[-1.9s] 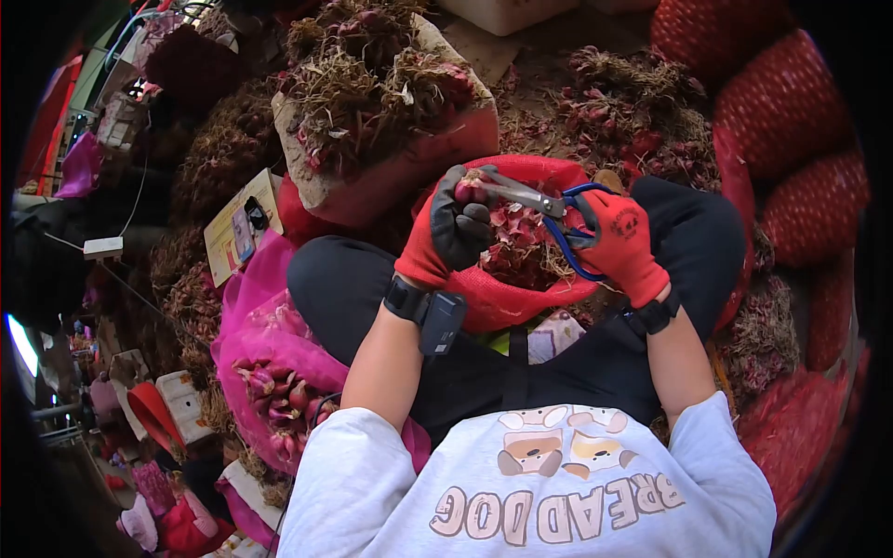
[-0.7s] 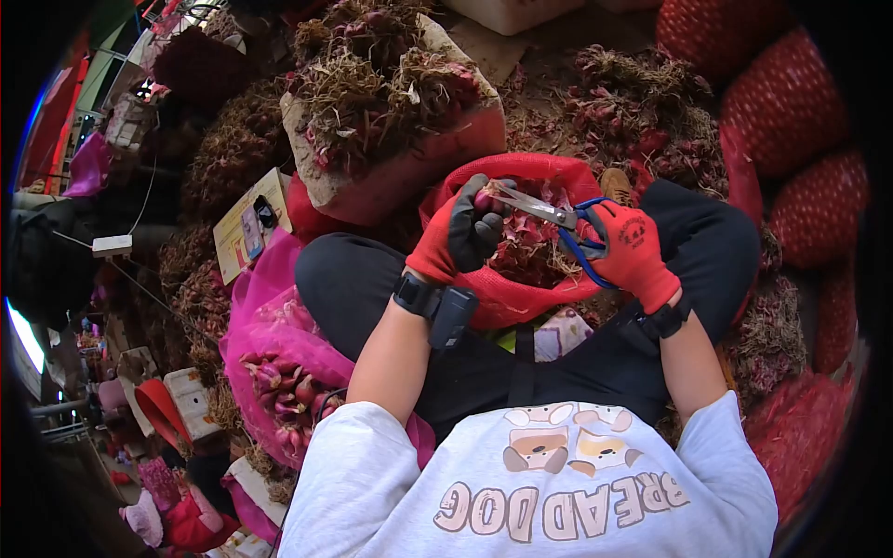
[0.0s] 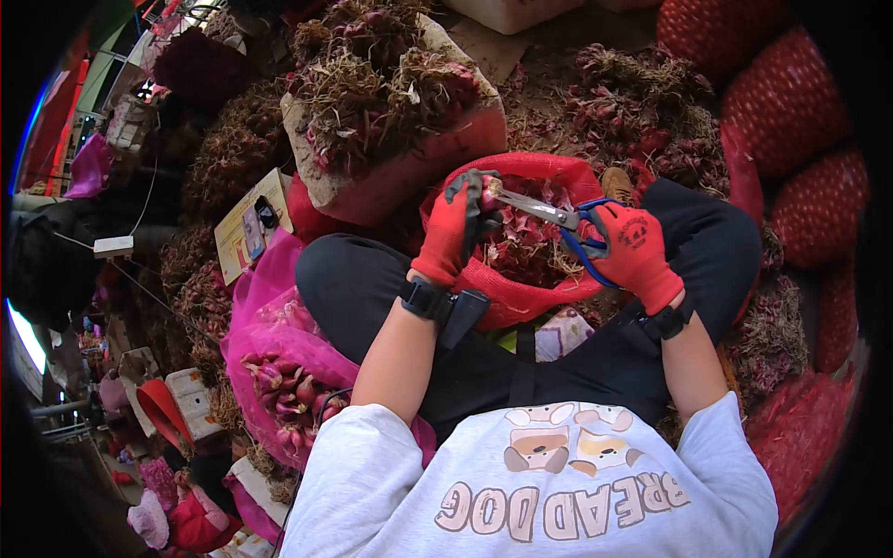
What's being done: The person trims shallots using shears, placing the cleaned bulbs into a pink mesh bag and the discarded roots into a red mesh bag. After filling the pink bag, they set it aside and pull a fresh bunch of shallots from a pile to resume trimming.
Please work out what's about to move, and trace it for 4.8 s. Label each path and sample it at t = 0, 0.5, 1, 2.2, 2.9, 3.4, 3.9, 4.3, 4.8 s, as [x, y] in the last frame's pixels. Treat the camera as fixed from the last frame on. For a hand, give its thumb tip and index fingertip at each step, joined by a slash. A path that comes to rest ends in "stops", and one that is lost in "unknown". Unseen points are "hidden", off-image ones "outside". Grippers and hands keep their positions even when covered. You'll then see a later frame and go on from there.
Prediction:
blue-handled shears: [567, 220] [569, 221] [571, 216] [592, 143] [521, 191] [519, 203] [531, 209] stops
small cluster of red shallots: [490, 194] [494, 194] [494, 185] [531, 177] [298, 335] hidden hidden hidden hidden
pink mesh bag of shallots: [286, 365] [286, 365] [286, 365] [286, 365] [286, 365] [311, 401] [313, 401] [266, 457] [302, 390]
left hand: [493, 218]/[490, 183] [503, 215]/[498, 176] [491, 192]/[494, 175] [518, 202]/[510, 158] [323, 346]/[307, 316] [281, 440]/[253, 424] [270, 471]/[285, 475] [176, 519]/[181, 512] [391, 491]/[393, 474]
right hand: [578, 242]/[595, 219] [584, 248]/[597, 225] [585, 244]/[596, 215] [561, 185]/[537, 163] [530, 213]/[532, 192] [534, 219]/[535, 198] [549, 223]/[545, 200] [543, 227]/[545, 206] [548, 229]/[554, 204]

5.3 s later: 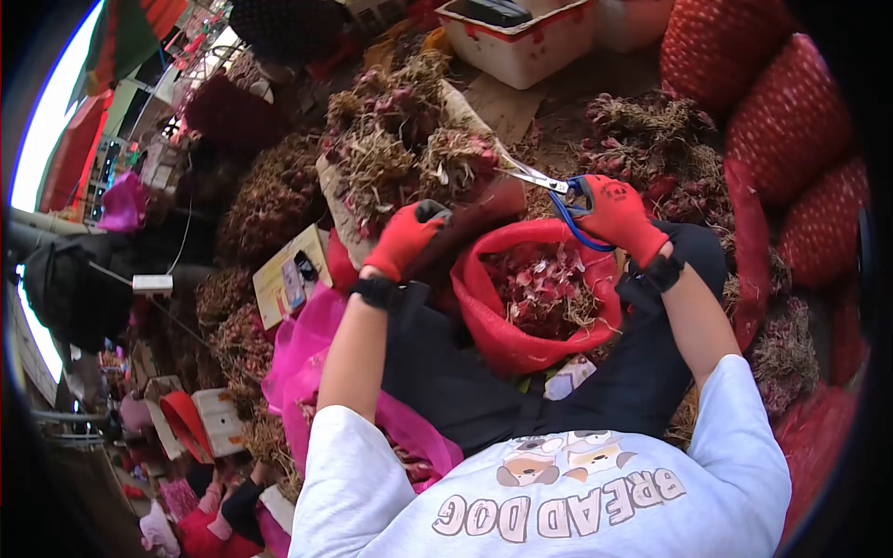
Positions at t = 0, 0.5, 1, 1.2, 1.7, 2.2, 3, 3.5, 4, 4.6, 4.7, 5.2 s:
blue-handled shears: [558, 187] [573, 160] [494, 206] [473, 208] [466, 199] [467, 187] [470, 199] [488, 191] [575, 240] [571, 235] [582, 238] [569, 258]
shallot cluster with dry roots: hidden [464, 155] [406, 181] [407, 187] [407, 179] [414, 184] [410, 193] [430, 186] [540, 263] [540, 271] [550, 267] [516, 263]
left hand: [442, 218]/[444, 218] [482, 158]/[478, 138] [397, 176]/[401, 169] [397, 183]/[395, 174] [412, 199]/[402, 168] [415, 201]/[413, 172] [400, 182]/[411, 182] [410, 190]/[424, 184] [530, 275]/[536, 261] [543, 276]/[546, 268] [540, 272]/[547, 265] [509, 266]/[518, 252]
right hand: [566, 213]/[578, 192] [578, 183]/[594, 165] [497, 217]/[499, 234] [475, 218]/[484, 239] [470, 208]/[477, 231] [475, 202]/[470, 210] [478, 211]/[482, 230] [491, 206]/[497, 223] [562, 271]/[556, 255] [565, 257]/[556, 251] [576, 249]/[564, 250] [572, 271]/[571, 271]

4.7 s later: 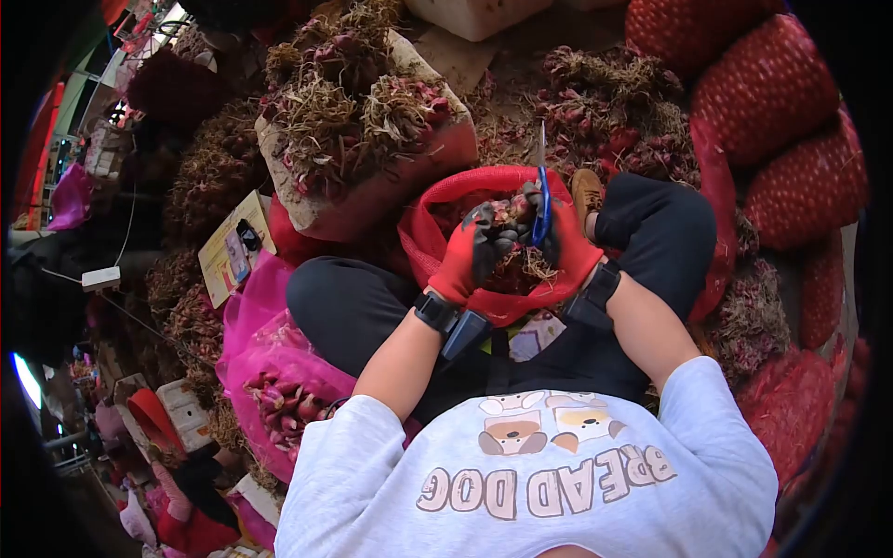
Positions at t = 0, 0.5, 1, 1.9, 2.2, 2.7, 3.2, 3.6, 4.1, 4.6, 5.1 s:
blue-handled shears: [543, 181] [528, 205] [508, 207] [500, 216] [529, 199] [510, 224] [513, 228] [515, 234] [524, 224] stops
shallot cluster with dry roots: [508, 213] [469, 211] [488, 227] [490, 227] [492, 217] [460, 205] [465, 211] [467, 205] [462, 202] [456, 198] [469, 204]
left hand: [497, 219]/[504, 212] [462, 213]/[471, 198] [484, 221]/[488, 222] [485, 230]/[490, 232] [481, 221]/[490, 217] [445, 201]/[461, 205] [453, 203]/[465, 210] [462, 208]/[467, 205] [446, 199]/[461, 188] [434, 190]/[455, 196] [448, 193]/[470, 185]
right hand: [537, 194]/[523, 195] [532, 218]/[531, 220] [511, 233]/[503, 215] [499, 239]/[498, 218] [518, 218]/[512, 208] [516, 254]/[532, 230] [524, 259]/[540, 231] [524, 254]/[537, 241] [537, 256]/[548, 230] [531, 253]/[544, 230] [537, 253]/[546, 237]

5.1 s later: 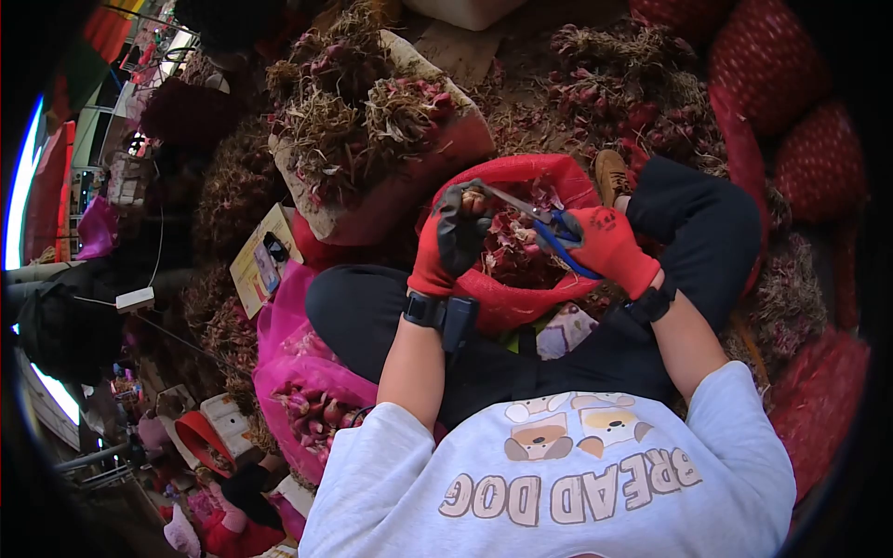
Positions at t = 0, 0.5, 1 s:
blue-handled shears: [541, 219] [548, 173] [547, 175]
shallot cluster with dry roots: [474, 201] [520, 222] [510, 218]
left hand: [451, 192]/[474, 181] [510, 212]/[521, 197] [497, 212]/[501, 198]
right hand: [551, 246]/[561, 228] [551, 209]/[532, 207] [542, 214]/[524, 207]

